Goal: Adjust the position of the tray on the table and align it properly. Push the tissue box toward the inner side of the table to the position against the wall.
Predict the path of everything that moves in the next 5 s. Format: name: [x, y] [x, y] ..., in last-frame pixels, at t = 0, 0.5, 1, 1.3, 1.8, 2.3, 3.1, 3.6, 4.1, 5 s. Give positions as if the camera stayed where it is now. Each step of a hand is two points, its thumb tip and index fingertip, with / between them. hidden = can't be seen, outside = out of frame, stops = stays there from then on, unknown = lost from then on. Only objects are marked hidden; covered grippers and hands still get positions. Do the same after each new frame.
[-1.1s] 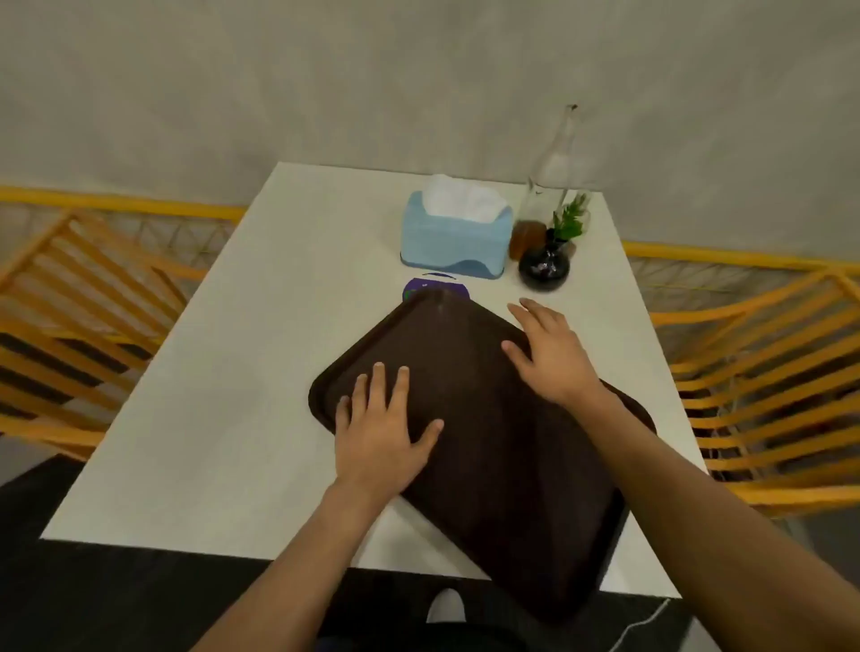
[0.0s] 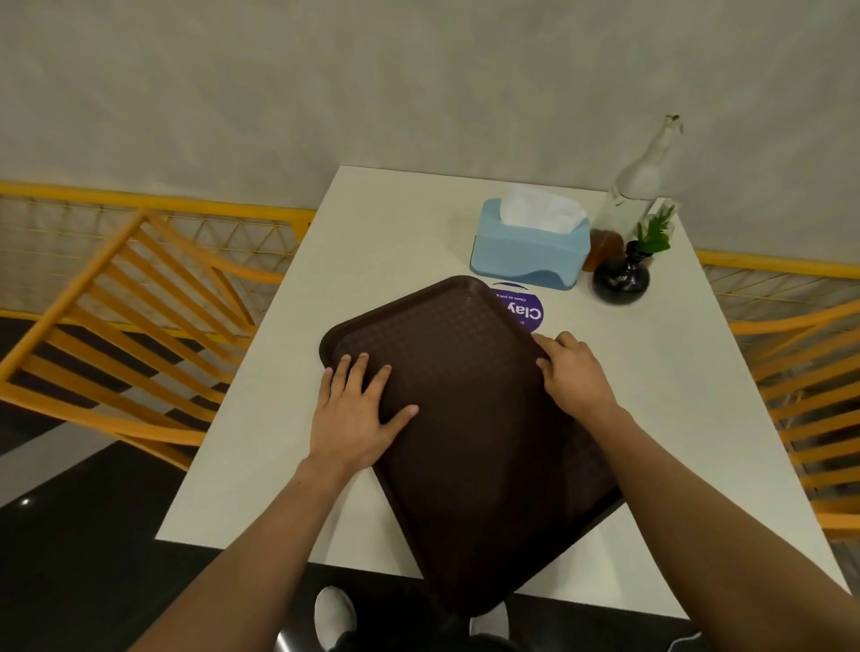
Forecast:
dark brown tray: [473, 419] [422, 414] [393, 403] [369, 381] [378, 372] [383, 359] [376, 354] [378, 354] [372, 357] [364, 327]
left hand: [413, 402]/[385, 364] [347, 390]/[307, 351] [322, 368]/[296, 326] [297, 337]/[278, 305] [289, 345]/[273, 309] [299, 339]/[277, 299] [297, 338]/[274, 298] [297, 337]/[274, 297] [293, 325]/[274, 286] [513, 258]/[465, 210]
right hand: [540, 357]/[538, 332] [482, 359]/[496, 330] [462, 356]/[476, 329] [440, 354]/[466, 322] [434, 355]/[469, 327] [430, 348]/[471, 320] [424, 349]/[465, 321] [423, 349]/[464, 320] [423, 343]/[467, 316] [552, 265]/[594, 243]

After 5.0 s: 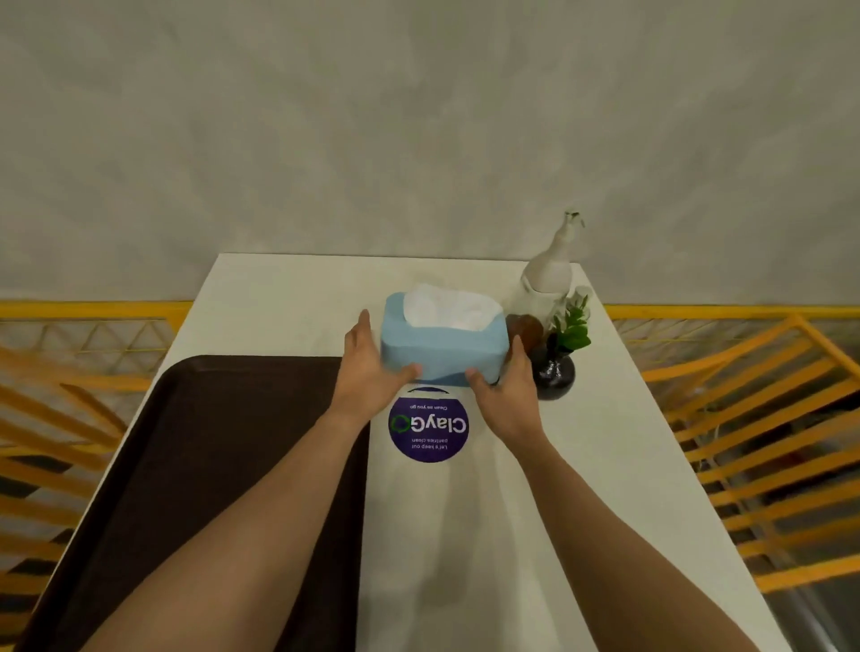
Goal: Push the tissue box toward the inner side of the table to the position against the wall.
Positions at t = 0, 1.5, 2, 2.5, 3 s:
light blue tissue box: [445, 337] [255, 276] [241, 264] [247, 255] [255, 250]
left hand: [424, 369]/[363, 313] [221, 302]/[197, 263] [208, 285]/[190, 252] [219, 276]/[201, 247] [224, 277]/[201, 241]
right hand: [469, 370]/[511, 337] [286, 307]/[317, 273] [268, 288]/[302, 260] [266, 276]/[303, 251] [277, 273]/[310, 253]

